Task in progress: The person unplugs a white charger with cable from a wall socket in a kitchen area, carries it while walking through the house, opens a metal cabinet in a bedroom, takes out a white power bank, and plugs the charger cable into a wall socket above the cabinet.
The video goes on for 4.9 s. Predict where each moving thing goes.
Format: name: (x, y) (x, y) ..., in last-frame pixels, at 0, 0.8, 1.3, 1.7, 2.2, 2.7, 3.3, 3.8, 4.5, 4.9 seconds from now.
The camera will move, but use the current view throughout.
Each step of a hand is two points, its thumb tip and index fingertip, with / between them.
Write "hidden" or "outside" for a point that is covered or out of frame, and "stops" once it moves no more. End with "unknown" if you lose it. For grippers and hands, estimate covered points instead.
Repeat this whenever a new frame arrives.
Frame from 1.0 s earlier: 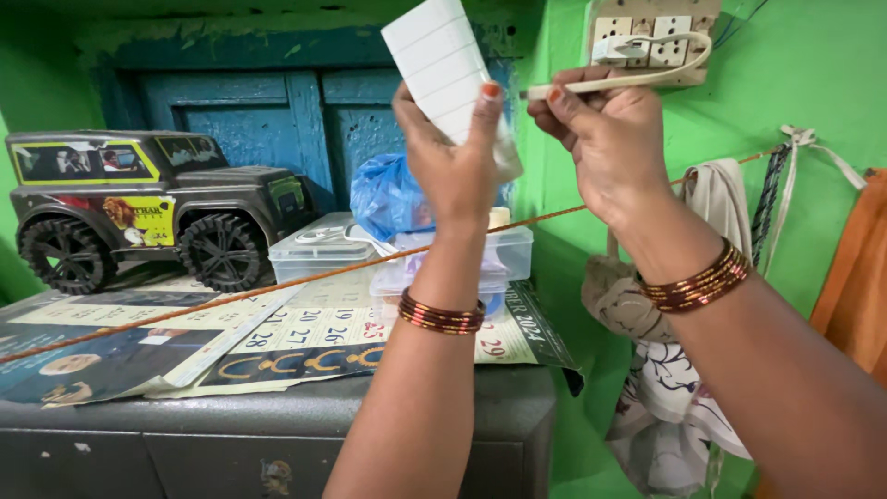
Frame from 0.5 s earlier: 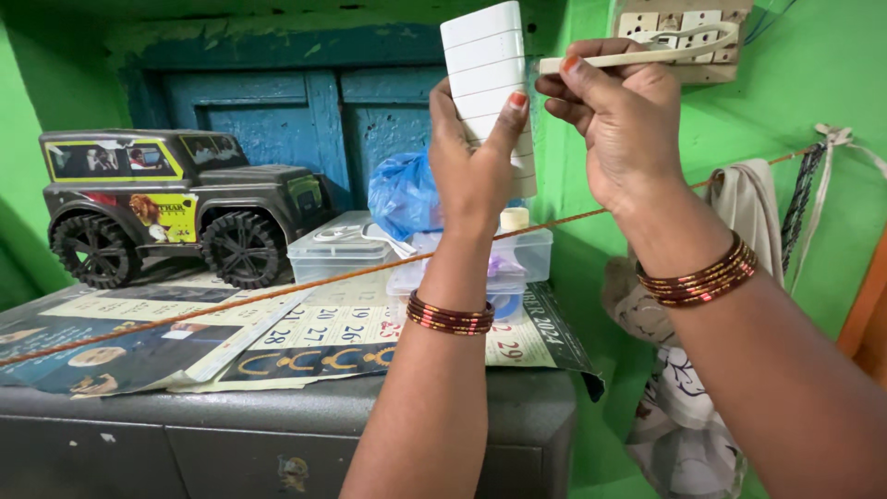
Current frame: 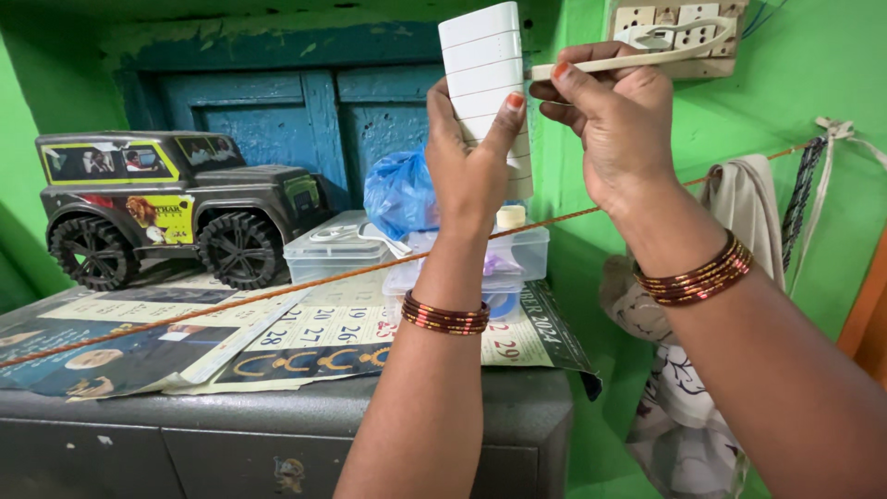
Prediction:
white power bank: (488, 97) (483, 93) (483, 109) (492, 115) (504, 102) (504, 105) (509, 132) (482, 159) (468, 162) (467, 163)
white charger cable: (674, 55) (660, 41) (673, 60) (683, 77) (696, 98) stops
left hand: (519, 97)/(473, 81) (528, 96)/(456, 69) (519, 94)/(453, 83) (520, 103)/(466, 88) (516, 107)/(478, 80) (496, 113)/(476, 78) (504, 142)/(490, 107) (478, 164)/(462, 133) (471, 170)/(437, 123) (466, 167)/(434, 122)
right hand: (562, 68)/(564, 63) (548, 63)/(553, 55) (549, 85)/(551, 98) (549, 114)/(536, 105) (545, 137)/(535, 114) (526, 159)/(527, 107) (532, 165)/(534, 123) (497, 179)/(495, 169) (482, 188)/(485, 176) (486, 186)/(490, 174)

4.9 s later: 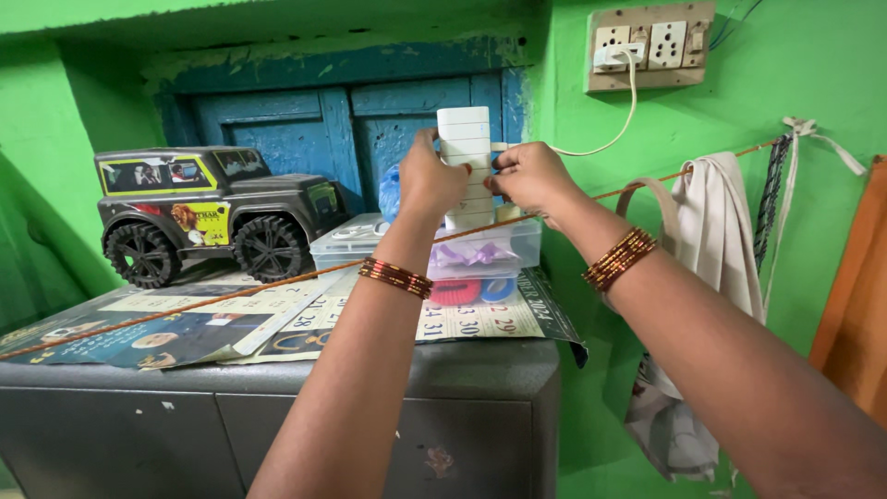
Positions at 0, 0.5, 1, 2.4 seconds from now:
left hand: (468, 170)/(439, 132) (466, 168)/(435, 130) (460, 159)/(419, 123) (475, 269)/(470, 224)
right hand: (486, 186)/(490, 176) (491, 190)/(501, 170) (497, 180)/(509, 168) (551, 225)/(545, 193)

